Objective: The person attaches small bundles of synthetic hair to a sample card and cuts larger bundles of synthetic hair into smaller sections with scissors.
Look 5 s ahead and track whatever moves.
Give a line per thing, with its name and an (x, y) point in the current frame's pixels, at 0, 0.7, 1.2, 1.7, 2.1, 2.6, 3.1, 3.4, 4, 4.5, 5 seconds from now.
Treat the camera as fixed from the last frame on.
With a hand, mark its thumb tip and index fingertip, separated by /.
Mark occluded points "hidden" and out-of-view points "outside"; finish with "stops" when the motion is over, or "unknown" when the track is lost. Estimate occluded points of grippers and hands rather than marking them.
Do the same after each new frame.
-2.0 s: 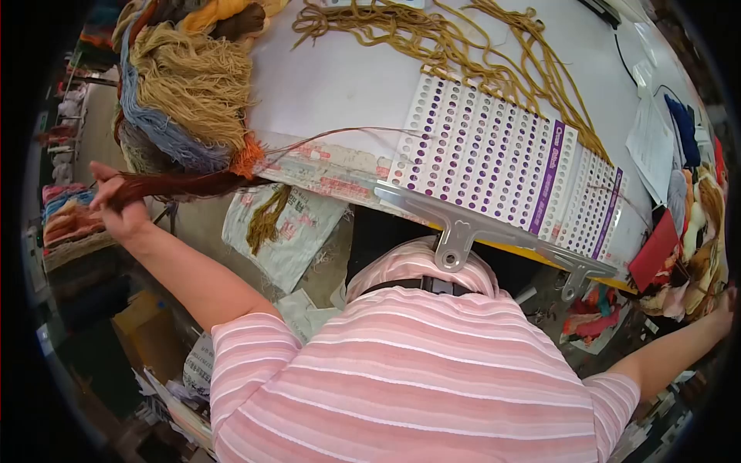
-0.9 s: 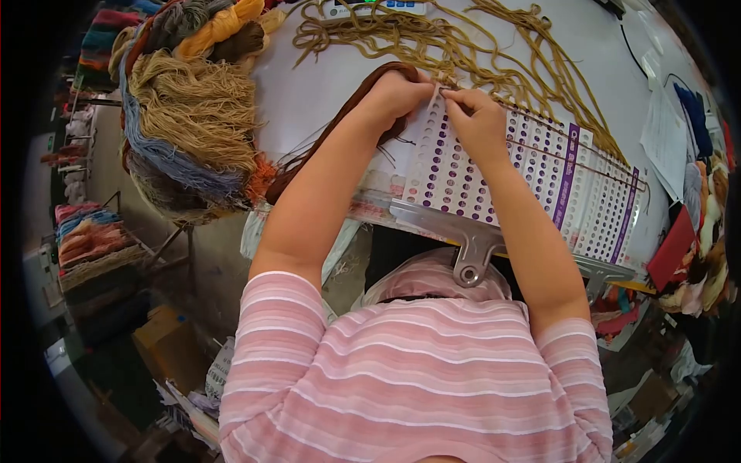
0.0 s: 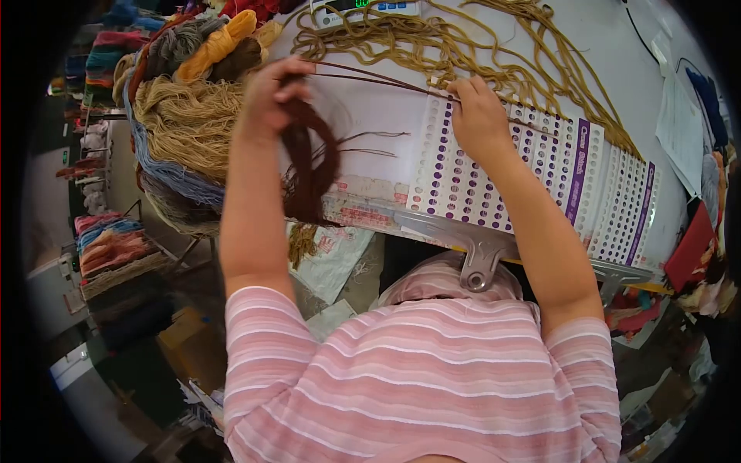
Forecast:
large reddish-brown fiber bundle: (308, 139) (314, 117) (241, 189) (360, 94) (393, 86) (364, 116) (375, 81) (267, 114) (388, 194) (368, 214) (350, 224)
thin brown fiber strand: (388, 81) (361, 73) (337, 67) (337, 67) (337, 67) (337, 67) (337, 67) (337, 67) hidden hidden hidden
thin brown fiber strand: hidden hidden (484, 121) (615, 203) (568, 159) (547, 159) (552, 146) (355, 51) hidden hidden hidden
left hand: (298, 59)/(306, 61) (247, 49)/(375, 17) (163, 157)/(168, 134) (414, 95)/(424, 85) (445, 100)/(448, 102) (353, 59)/(357, 64) (421, 80)/(414, 86) (227, 15)/(227, 17) (383, 131)/(460, 101) (355, 157)/(433, 132) (336, 188)/(412, 148)
right hand: (461, 102)/(455, 91) (381, 99)/(382, 70) (725, 194)/(724, 171) (514, 94)/(508, 91) (460, 99)/(462, 96) (475, 111)/(476, 107) (476, 108)/(475, 97) (476, 111)/(474, 98) (419, 160)/(406, 157) (411, 185)/(407, 183) (370, 199)/(368, 198)

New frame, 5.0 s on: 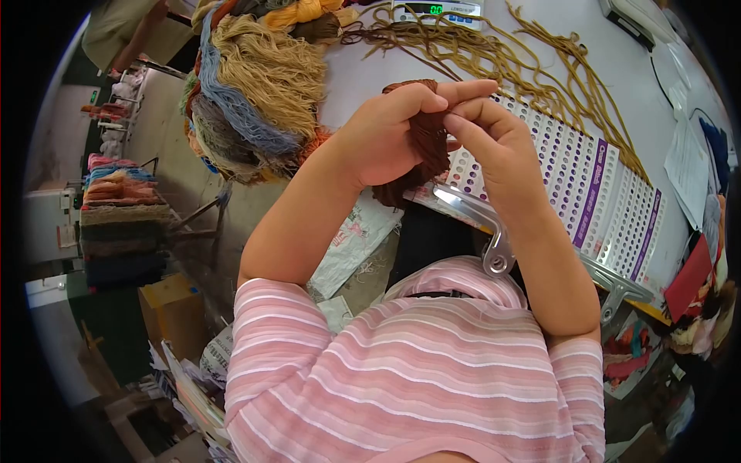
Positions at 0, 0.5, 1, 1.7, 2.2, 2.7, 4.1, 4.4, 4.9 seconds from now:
large reddish-brown fiber bundle: (428, 139) (418, 130) (402, 105) (267, 110) (410, 84) (412, 84) (369, 59) (484, 92) (484, 103)
thin brown fiber strand: hidden hidden (452, 110) (711, 315) (617, 185) (598, 171) (439, 49) hidden hidden
left hand: (435, 97)/(485, 95) (439, 108)/(472, 101) (419, 123)/(462, 92) (142, 60)/(156, 31) (494, 94)/(498, 96) (510, 102)/(508, 107) outside (492, 45)/(521, 57) (498, 71)/(522, 65)
right hand: (451, 121)/(445, 125) (471, 125)/(464, 127) (475, 120)/(459, 124) unknown

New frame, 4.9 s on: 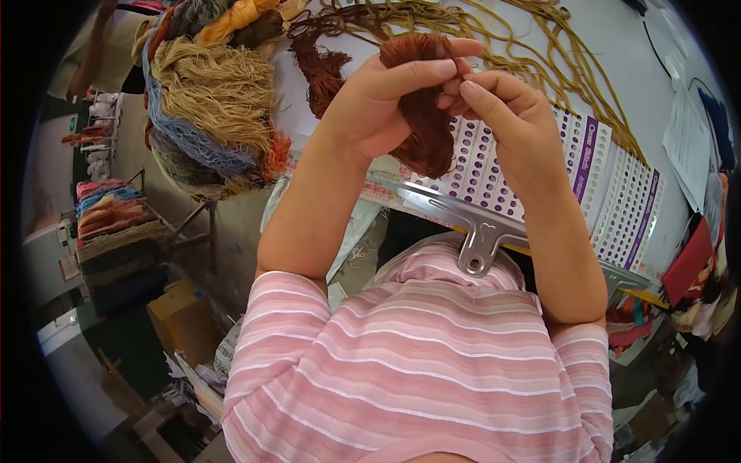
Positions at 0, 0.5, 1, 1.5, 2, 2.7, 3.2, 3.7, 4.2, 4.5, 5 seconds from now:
large reddish-brown fiber bundle: (426, 110) (428, 107) (443, 102) (441, 63) (431, 58) (430, 121) (385, 124) (281, 84) (377, 77) (381, 77) (425, 80)
thin brown fiber strand: hidden hidden (486, 76) (494, 81) (516, 87) (477, 99) (559, 148) (586, 162) (602, 171) (594, 165) (590, 168)
left hand: (438, 66)/(476, 49) (447, 74)/(482, 46) (461, 74)/(496, 33) (478, 82)/(492, 29) (429, 80)/(502, 52) (410, 66)/(480, 42) (340, 93)/(334, 97) (157, 29)/(164, 5) (485, 87)/(487, 89) (496, 90)/(494, 90) (429, 40)/(431, 41)
right hand: (467, 88)/(448, 89) (489, 92)/(462, 89) (508, 101)/(487, 102) (514, 106)/(496, 103) (544, 113)/(527, 112) (460, 136)/(458, 120) (665, 160)/(645, 132) unknown

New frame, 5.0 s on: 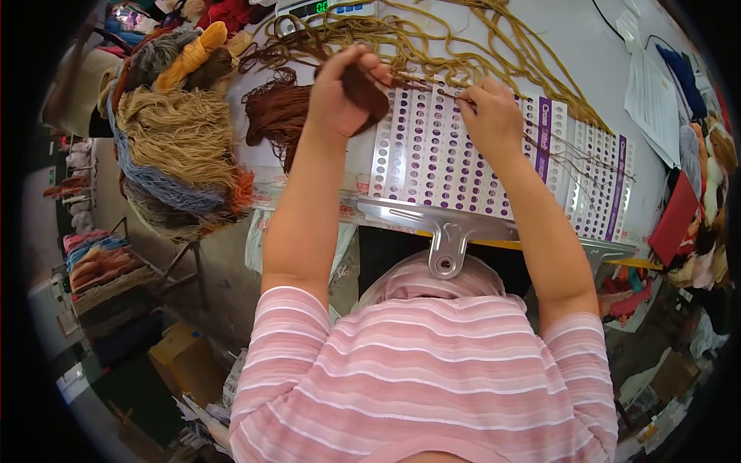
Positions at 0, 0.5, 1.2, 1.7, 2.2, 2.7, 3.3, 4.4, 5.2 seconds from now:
large reddish-brown fiber bundle: (361, 95) (343, 110) (400, 122) (390, 138) (365, 99) (352, 101) (246, 140) (339, 98) (324, 103)
thin brown fiber strand: (544, 148) (424, 83) hidden hidden hidden hidden hidden hidden hidden
thin brown fiber strand: hidden hidden hidden hidden hidden (421, 105) (640, 200) (571, 161) (553, 146)
left hand: (359, 55)/(361, 56) (340, 51)/(334, 56) (400, 62)/(452, 55) (390, 79)/(452, 72) (407, 109)/(435, 68) (397, 124)/(425, 75) (129, 123)/(135, 96) (447, 83)/(443, 87) (420, 65)/(412, 67)
right hand: (465, 100)/(467, 97) (464, 105)/(462, 89) (423, 105)/(418, 95) (428, 117)/(416, 115) (431, 136)/(418, 133) (452, 125)/(436, 124) (722, 225)/(721, 227) (474, 104)/(471, 93) (481, 103)/(479, 90)

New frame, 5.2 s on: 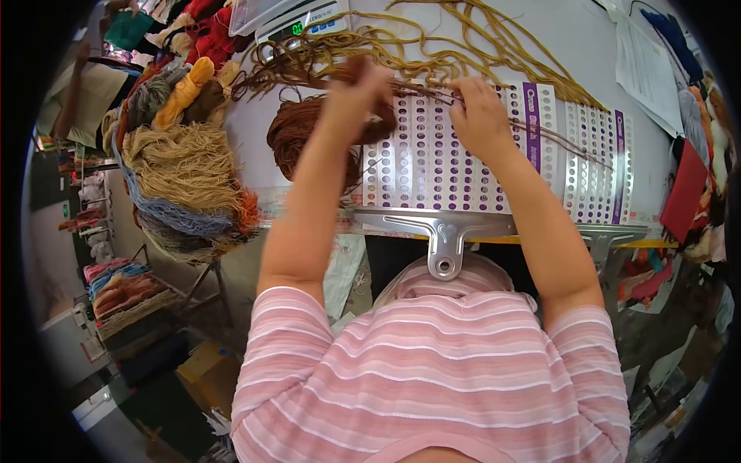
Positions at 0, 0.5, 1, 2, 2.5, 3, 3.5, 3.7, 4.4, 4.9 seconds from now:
large reddish-brown fiber bundle: (303, 125) (304, 97) (338, 110) (379, 169) (369, 169) (284, 142) (321, 128) (321, 122) (376, 108) (330, 111)
thin brown fiber strand: (538, 133) (383, 64) hidden hidden hidden hidden hidden hidden hidden hidden
thin brown fiber strand: hidden hidden hidden hidden (401, 129) (617, 153) (598, 164) (581, 150) (561, 138) (557, 133)
left hand: (389, 73)/(382, 76) (253, 18)/(248, 25) (330, 38)/(380, 26) (379, 111)/(433, 96) (366, 114)/(414, 94) (152, 149)/(152, 131) (427, 90)/(435, 88) (439, 90)/(444, 94) (359, 59)/(371, 57) (440, 89)/(432, 78)
right hand: (459, 100)/(456, 88) (456, 102)/(454, 87) (425, 89)/(425, 73) (404, 146)/(397, 132) (415, 149)/(404, 144) (718, 192)/(717, 176) (497, 83)/(492, 85) (462, 92)/(463, 93) (478, 109)/(480, 100) (477, 103)/(474, 86)

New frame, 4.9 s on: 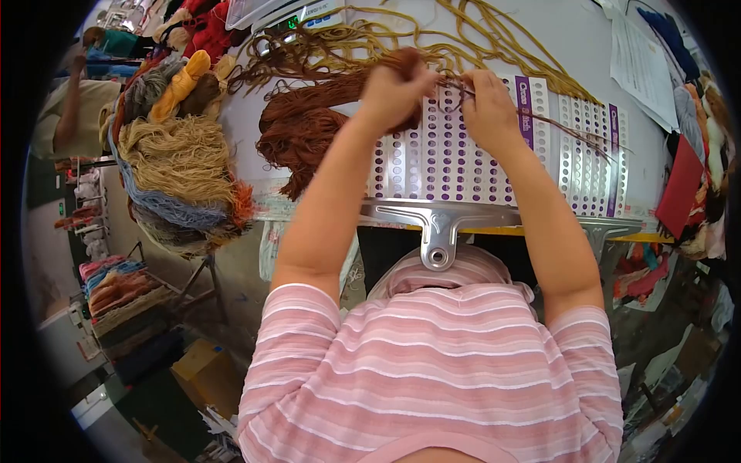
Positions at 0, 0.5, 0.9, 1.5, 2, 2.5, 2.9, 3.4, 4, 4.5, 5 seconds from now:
large reddish-brown fiber bundle: (324, 102) (301, 102) (393, 126) (380, 140) (292, 125) (303, 112) (337, 90) (335, 87) (322, 91) (330, 83) (340, 79)
thin brown fiber strand: hidden hidden hidden hidden (570, 163) (576, 152) (582, 139) (569, 136) stops
left hand: (433, 80)/(426, 69) (288, 10)/outside (387, 64)/(440, 58) (393, 75)/(431, 63) (156, 125)/(158, 126) (412, 67)/(429, 65) (456, 86)/(457, 90) (462, 85)/(461, 85) (404, 52)/(409, 49) (445, 70)/(433, 69) (453, 85)/(446, 83)
right hand: (470, 94)/(467, 78) (465, 91)/(465, 74) (421, 101)/(411, 96) (448, 110)/(425, 127) (709, 182)/(711, 188) (547, 82)/(531, 82) (475, 84)/(473, 90) (471, 98)/(470, 87) (480, 89)/(481, 84) (472, 88)/(475, 83) (473, 94)/(472, 79)

